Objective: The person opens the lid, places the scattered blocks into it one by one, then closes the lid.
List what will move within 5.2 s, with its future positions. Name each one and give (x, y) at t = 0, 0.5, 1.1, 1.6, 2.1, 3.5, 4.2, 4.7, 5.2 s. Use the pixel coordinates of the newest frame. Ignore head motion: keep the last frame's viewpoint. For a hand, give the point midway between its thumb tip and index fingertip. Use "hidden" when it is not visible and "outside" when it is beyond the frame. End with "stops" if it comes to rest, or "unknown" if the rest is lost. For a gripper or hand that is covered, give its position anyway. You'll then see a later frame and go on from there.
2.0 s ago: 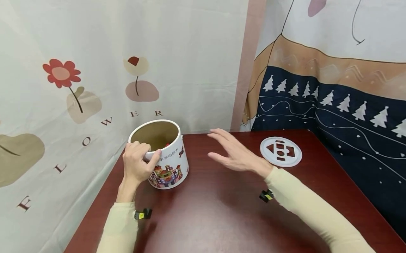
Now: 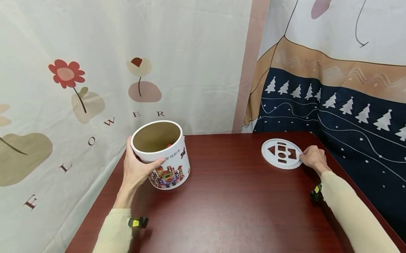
white round lid with shape cutouts: (282, 153) (279, 154) (270, 151) (243, 128) (183, 117) (151, 136) (155, 137) (154, 138) hidden
left hand: (144, 146) (144, 147) (144, 147) (144, 147) (143, 147) (134, 143) (134, 137) (135, 138) unknown
right hand: (299, 157) (295, 149) (279, 139) (242, 134) (186, 133) (156, 143) (164, 126) (165, 128) unknown

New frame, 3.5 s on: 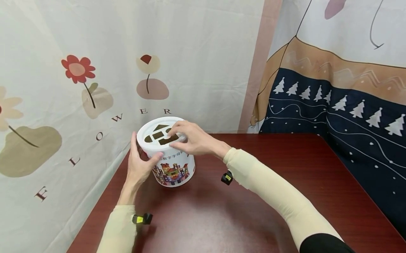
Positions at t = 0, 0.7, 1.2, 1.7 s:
right hand: (164, 140) (172, 124) (173, 126) unknown

